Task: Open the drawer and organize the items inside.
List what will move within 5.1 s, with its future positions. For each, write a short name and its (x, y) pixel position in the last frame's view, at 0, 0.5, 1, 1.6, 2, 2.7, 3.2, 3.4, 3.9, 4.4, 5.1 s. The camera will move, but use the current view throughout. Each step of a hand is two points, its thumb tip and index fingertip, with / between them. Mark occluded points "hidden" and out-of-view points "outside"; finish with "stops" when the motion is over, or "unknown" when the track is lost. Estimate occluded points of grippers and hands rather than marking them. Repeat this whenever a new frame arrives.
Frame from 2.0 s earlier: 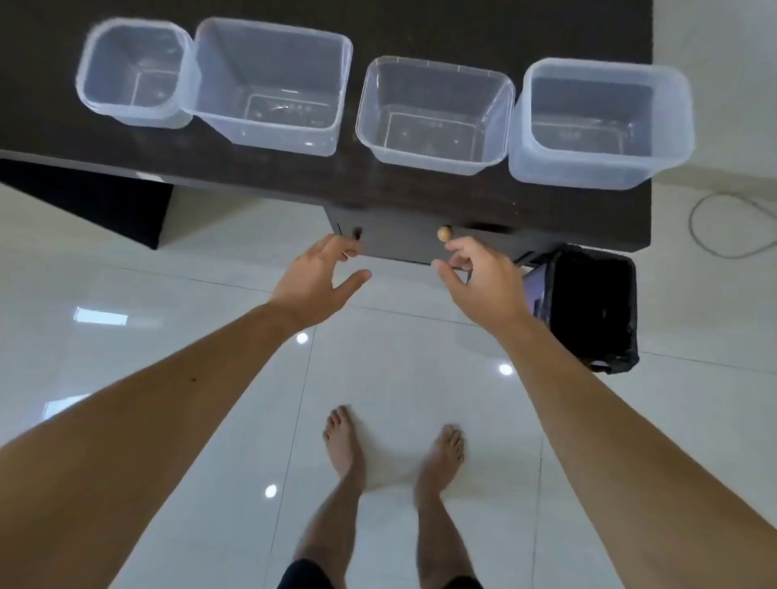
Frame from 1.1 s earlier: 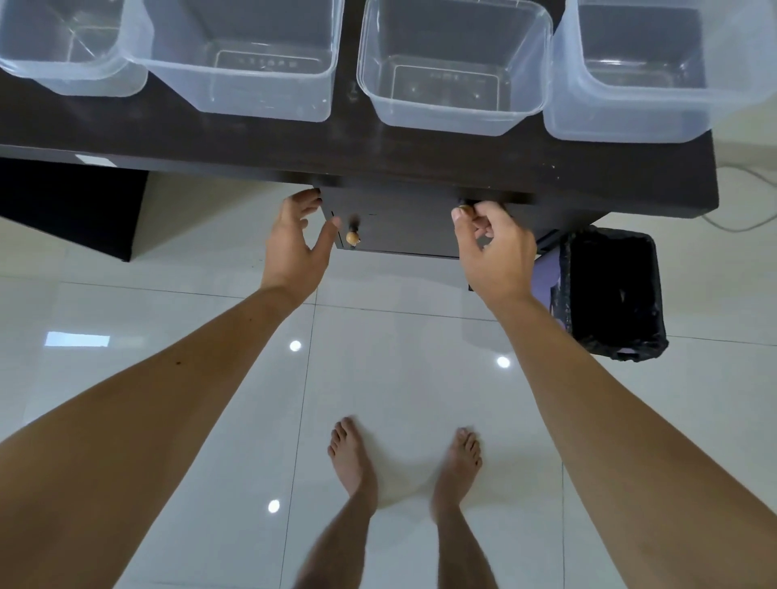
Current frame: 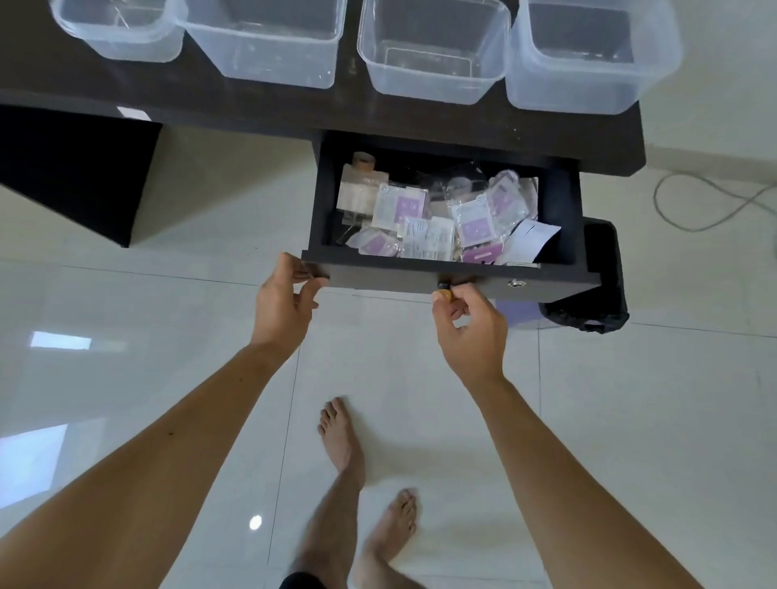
black drawer with wooden knob: (447, 221) (446, 240) (445, 240) (445, 248) stops
bunch of clear and purple plastic wrappers: (427, 237) (427, 237) (427, 237) (427, 237) (427, 237) (430, 288) (427, 254) (418, 245) (419, 248) (404, 272) (402, 258)
left hand: (313, 276)/(306, 274) (311, 309)/(303, 308) (312, 314)/(304, 311) (318, 330)/(307, 322) (308, 284)/(306, 274) (420, 298)/(421, 256) (408, 257)/(395, 245) (401, 245)/(387, 221) (400, 233)/(399, 227) (384, 261)/(407, 230) (382, 224)/(393, 219)
right hand: (442, 294)/(448, 309) (442, 328)/(448, 340) (441, 334)/(447, 345) (444, 356)/(445, 354) (496, 315)/(498, 304) (484, 272)/(494, 264) (517, 227)/(513, 222) (491, 222)/(489, 214) (443, 240)/(448, 233) (451, 246)/(473, 234) (485, 230)/(480, 212)

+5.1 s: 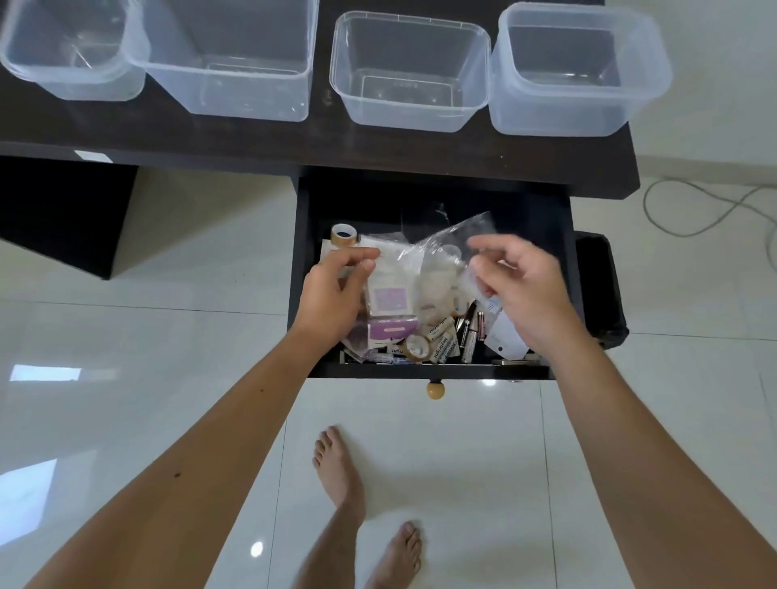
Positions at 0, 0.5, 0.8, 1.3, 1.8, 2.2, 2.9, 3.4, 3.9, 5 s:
bunch of clear and purple plastic wrappers: (388, 294) (401, 299) (402, 297) (392, 281) (402, 292) (391, 287) (388, 286) (385, 288) (386, 279) (389, 274)
left hand: (366, 259)/(377, 253) (388, 293)/(394, 257) (384, 285)/(399, 243) (384, 281)/(386, 250) (383, 295)/(382, 260) (368, 287)/(375, 260) (391, 293)/(379, 265) (377, 289)/(380, 252) (374, 283)/(379, 251) (379, 283)/(380, 247)
right hand: (475, 262)/(468, 244) (473, 271)/(483, 249) (482, 285)/(506, 250) (495, 228)/(494, 227) (448, 248)/(453, 253) (457, 255)/(460, 252) (421, 256)/(422, 251) (428, 243)/(451, 235) (475, 239)/(478, 237) (508, 323)/(495, 288)

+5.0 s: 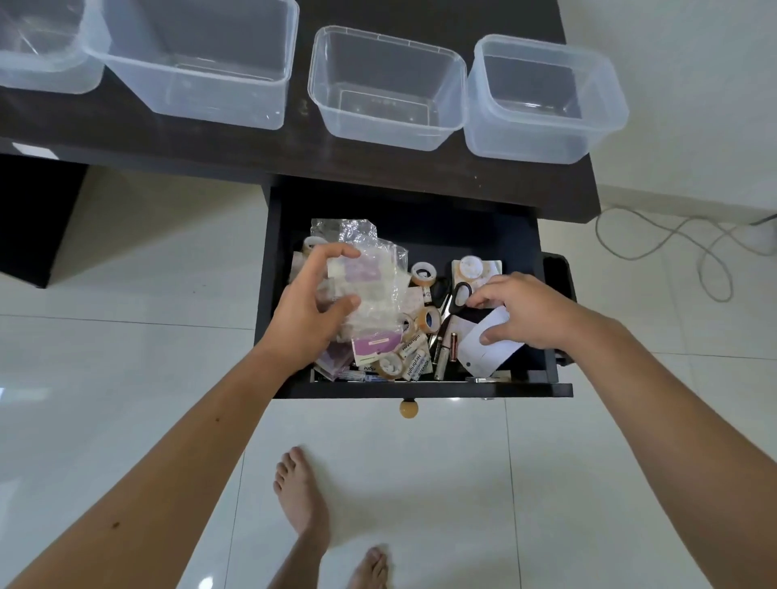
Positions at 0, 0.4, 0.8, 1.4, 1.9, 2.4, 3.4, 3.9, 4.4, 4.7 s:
bunch of clear and purple plastic wrappers: (364, 289) (362, 284) (345, 284) (263, 264) (271, 266) (295, 277) (273, 257) (408, 272) (504, 274) (560, 288)
white packaging card: (488, 344) (480, 293) (380, 280) (227, 260) (226, 274) (211, 258) (216, 240) (621, 261) outside outside
left hand: (353, 298)/(356, 260) (352, 295)/(360, 262) (353, 289)/(343, 264) (250, 274)/(234, 248) (256, 277)/(245, 247) (277, 285)/(263, 252) (262, 280)/(234, 238) (454, 298)/(427, 244) (574, 273)/(539, 208) (653, 274)/(641, 251)
right hand: (481, 339)/(468, 304) (487, 298)/(486, 290) (385, 298)/(395, 284) (349, 311)/(371, 312) (417, 261)/(404, 257) (311, 271)/(320, 247) (393, 299)/(390, 293) (475, 285)/(490, 285) (598, 271)/(603, 251) (664, 281)/(667, 264)

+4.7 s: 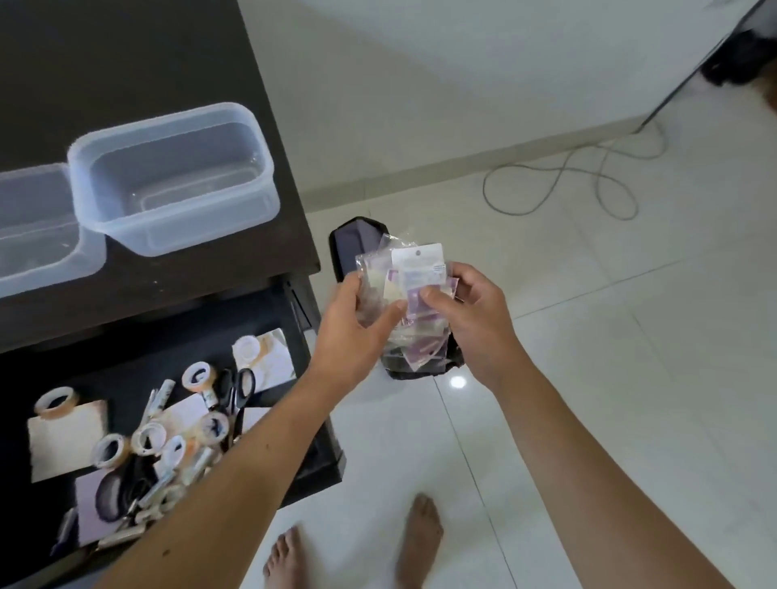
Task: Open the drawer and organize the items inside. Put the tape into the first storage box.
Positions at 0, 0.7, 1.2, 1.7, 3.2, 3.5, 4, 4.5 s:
bunch of clear and purple plastic wrappers: (408, 301) (417, 316) (403, 338) (403, 338) hidden hidden hidden hidden
white packaging card: (418, 261) (436, 278) hidden hidden hidden hidden hidden hidden
stack of orange tape rolls: (199, 378) (199, 378) (199, 378) (199, 378) (221, 377) (213, 369) (207, 375) (250, 366)
handful of orange tape rolls: (112, 451) (112, 451) (112, 451) (112, 451) (179, 444) (140, 436) (161, 431) (151, 424)
left hand: (401, 300)/(388, 277) (433, 298)/(403, 290) (429, 316)/(395, 288) (381, 319)/(362, 272) (178, 466)/(173, 427) (138, 457)/(139, 415) (139, 445)/(147, 411) (155, 442)/(144, 410)
right hand: (426, 298)/(428, 275) (442, 298)/(449, 290) (438, 307)/(447, 290) (399, 302)/(408, 277) (210, 404)/(189, 377) (196, 396)/(182, 368) (177, 407)/(172, 370) (229, 390)/(214, 368)

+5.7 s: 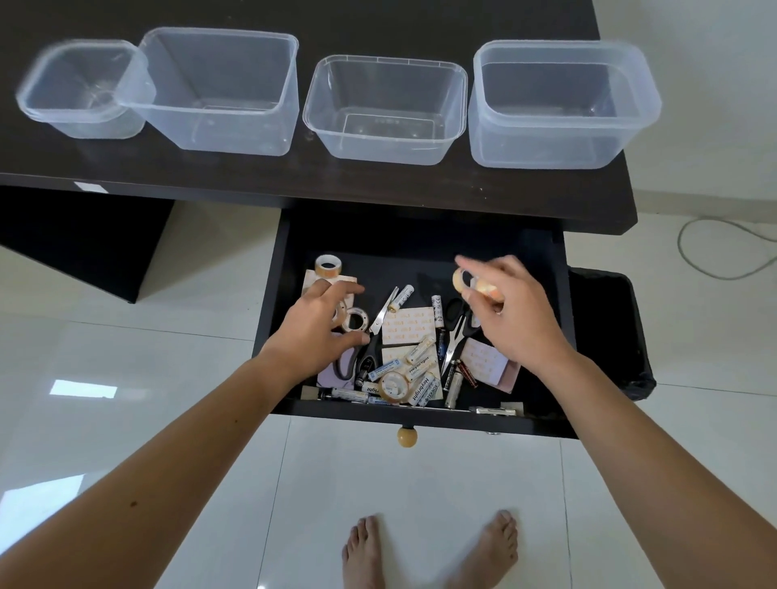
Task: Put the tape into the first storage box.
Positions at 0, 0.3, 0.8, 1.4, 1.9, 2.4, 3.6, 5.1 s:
stack of orange tape rolls: (476, 284) (463, 306) (429, 345) (399, 380) (437, 351) (459, 331) (385, 244) (102, 81)
handful of orange tape rolls: (352, 319) (349, 322) (347, 301) (337, 303) (328, 273) (339, 275) (286, 242) (67, 87)
left hand: (367, 336)/(360, 287) (366, 338)/(360, 308) (355, 311)/(354, 286) (362, 312)/(354, 294) (345, 265)/(309, 251) (358, 270)/(331, 267) (299, 250)/(297, 213) (64, 38)/outside
right hand: (468, 292)/(461, 256) (457, 317)/(444, 290) (401, 366)/(391, 359) (400, 389)/(373, 373) (428, 372)/(410, 338) (446, 353)/(428, 315) (351, 269)/(342, 224) (48, 33)/outside

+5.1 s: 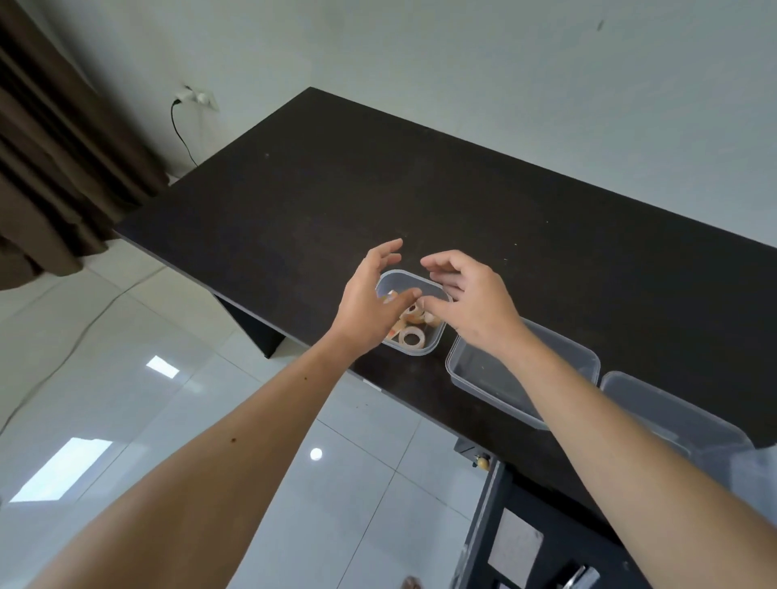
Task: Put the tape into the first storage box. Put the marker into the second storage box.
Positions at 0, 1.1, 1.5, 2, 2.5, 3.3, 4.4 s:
handful of white batteries: (586, 582) (586, 582) (586, 582) (586, 582) outside outside outside
left hand: (419, 294)/(400, 245) (560, 583)/(576, 561) outside outside/(595, 567) outside outside outside
right hand: (419, 301)/(424, 265) outside outside outside outside outside outside

